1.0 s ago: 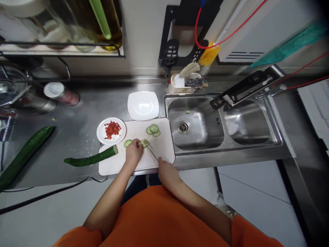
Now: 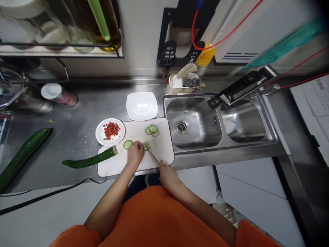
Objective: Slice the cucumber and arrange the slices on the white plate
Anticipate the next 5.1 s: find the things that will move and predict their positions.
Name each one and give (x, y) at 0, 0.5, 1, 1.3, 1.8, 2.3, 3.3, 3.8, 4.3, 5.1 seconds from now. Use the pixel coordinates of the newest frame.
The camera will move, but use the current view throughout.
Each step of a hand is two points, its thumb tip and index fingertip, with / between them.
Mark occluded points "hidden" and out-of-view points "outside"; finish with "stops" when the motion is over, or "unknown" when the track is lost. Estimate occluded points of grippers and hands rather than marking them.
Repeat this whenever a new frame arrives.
kitchen knife with black handle: (155, 158) (156, 159) (161, 155) (161, 155) (154, 159) (162, 156) (155, 155) (154, 154) (154, 155) (157, 157)
cucumber slice: (146, 146) (147, 146) (144, 146) (130, 144) (129, 144) (128, 144) (128, 144) (128, 144) (128, 144) hidden
cucumber slice: (153, 128) (153, 128) (153, 128) (153, 128) (153, 128) (153, 129) (145, 142) (145, 142) (145, 143) (129, 143)
left hand: (141, 146)/(142, 145) (142, 146)/(142, 145) (138, 147)/(140, 146) (125, 146)/(126, 145) (142, 136)/(139, 132) (154, 131)/(150, 127) (141, 145)/(141, 140) (141, 145)/(142, 140) (141, 145)/(142, 140) (123, 146)/(122, 143)
right hand: (165, 171)/(160, 165) (166, 173)/(160, 164) (171, 168)/(167, 166) (171, 167)/(168, 165) (168, 172)/(163, 169) (173, 168)/(168, 165) (166, 167)/(160, 162) (164, 166)/(159, 162) (163, 167)/(158, 162) (171, 171)/(165, 168)

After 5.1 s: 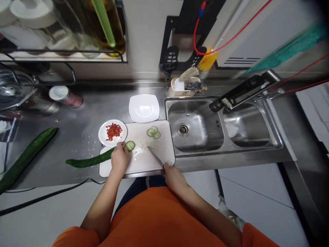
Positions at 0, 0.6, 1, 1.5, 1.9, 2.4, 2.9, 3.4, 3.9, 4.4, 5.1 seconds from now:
kitchen knife with black handle: (158, 159) (161, 158) (161, 158) (164, 156) (157, 158) (156, 157) (154, 156) (155, 158) (158, 162) (158, 159) (163, 154)
cucumber slice: (154, 130) (155, 130) (155, 130) (148, 145) (148, 145) (147, 145) (148, 145) (148, 146) (147, 146) (131, 146) (129, 145)
left hand: (124, 147)/(124, 144) (154, 131)/(149, 129) (154, 132)/(152, 130) (144, 144)/(144, 142) (142, 144)/(144, 141) (142, 144)/(144, 141) (142, 144)/(144, 141) (142, 144)/(144, 141) (142, 144)/(144, 142) (125, 147)/(126, 143) (144, 135)/(144, 132)
right hand: (171, 173)/(165, 170) (174, 171)/(168, 168) (175, 172)/(168, 168) (174, 169)/(169, 166) (168, 171)/(162, 166) (166, 170)/(160, 166) (163, 170)/(159, 162) (164, 174)/(159, 166) (171, 180)/(164, 174) (171, 176)/(165, 170) (172, 169)/(168, 165)

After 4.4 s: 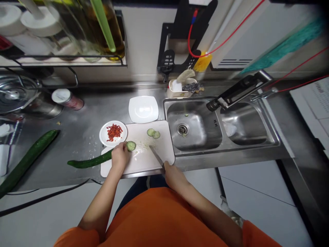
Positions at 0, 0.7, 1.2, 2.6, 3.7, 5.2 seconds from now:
kitchen knife with black handle: (158, 158) (163, 154) (159, 156) (154, 157) (160, 160) (151, 151)
cucumber slice: (151, 132) (151, 132) (151, 132) (146, 145) (146, 145) hidden
left hand: (125, 147)/(126, 143) (143, 135)/(143, 132) (147, 133)/(146, 132) (144, 150)/(143, 145) (144, 149)/(144, 143) (140, 137)/(140, 135)
right hand: (171, 174)/(165, 169) (172, 168)/(168, 164) (169, 169)/(164, 165) (164, 169)/(159, 165) (175, 178)/(167, 172) (161, 165)/(156, 160)

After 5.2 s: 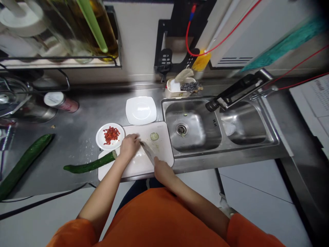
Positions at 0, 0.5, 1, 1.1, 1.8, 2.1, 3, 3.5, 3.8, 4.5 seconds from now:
kitchen knife with black handle: (150, 154) (161, 156) (163, 157) (164, 156) (167, 156) (165, 156) (157, 159) (154, 157) (158, 160) (166, 157)
cucumber slice: (154, 137) (154, 137) (155, 137) (154, 136) (149, 141) (148, 150) stops
left hand: (138, 139)/(138, 137) (151, 138)/(152, 136) (150, 140)/(150, 139) (150, 140)/(150, 139) (147, 142)/(148, 141) (145, 150)/(148, 149) (142, 149)/(143, 148) (143, 149)/(143, 149) (143, 150)/(144, 147) (143, 148)/(146, 147)
right hand: (160, 167)/(155, 162) (170, 171)/(165, 167) (172, 171)/(168, 168) (173, 170)/(169, 168) (176, 171)/(172, 168) (174, 169)/(171, 167) (171, 168)/(165, 165) (170, 165)/(164, 163) (175, 170)/(168, 167) (177, 167)/(174, 167)

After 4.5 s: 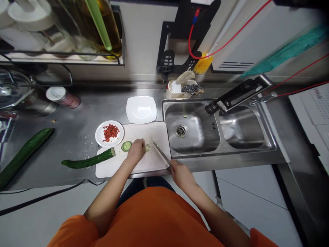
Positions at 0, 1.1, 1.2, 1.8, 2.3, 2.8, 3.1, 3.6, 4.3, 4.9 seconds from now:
kitchen knife with black handle: (163, 155) (156, 140) (155, 139) (158, 147) (158, 147) (158, 147) (158, 147) (162, 150) (163, 154) (165, 161)
white square plate: (141, 110) (141, 110) (141, 110) (141, 109) (140, 109) (145, 129) (145, 132) (146, 133) (146, 139) (147, 139)
cucumber slice: (147, 148) (128, 145) stops
left hand: (142, 147)/(144, 146) (126, 145)/(126, 145) (125, 144)/(126, 144) (125, 148)/(128, 146) (135, 134)/(135, 133) (143, 142)/(142, 146) (143, 145)/(143, 148) (144, 147)/(145, 150) (135, 159)/(135, 160) (123, 148)/(123, 145)
right hand: (175, 167)/(171, 167) (164, 156)/(163, 147) (162, 153)/(162, 145) (158, 116)/(157, 116) (154, 116)/(156, 115) (159, 134)/(163, 135) (161, 138)/(165, 141) (164, 157)/(165, 154) (167, 156)/(168, 152) (159, 156)/(157, 153)

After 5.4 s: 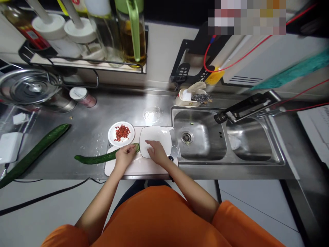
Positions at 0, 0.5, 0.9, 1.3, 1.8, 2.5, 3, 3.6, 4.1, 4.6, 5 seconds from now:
cucumber slice: (137, 147) (149, 143) (153, 139) (154, 135) stops
left hand: (136, 148)/(135, 147) (148, 143)/(148, 142) (152, 136)/(152, 137) (152, 134)/(152, 131) (152, 131)/(152, 131) (149, 139)/(154, 135) (150, 139)/(154, 134) (149, 140)/(153, 133) (133, 151)/(133, 146) (136, 151)/(137, 150) (136, 151)/(137, 151)
right hand: (150, 149)/(145, 142) (152, 142)/(150, 143) (156, 140)/(155, 141) (157, 136)/(157, 137) (158, 136)/(157, 137) (159, 144)/(155, 139) (160, 143)/(155, 138) (160, 143)/(156, 138) (155, 151)/(151, 148) (150, 153)/(147, 151) (144, 149)/(141, 147)

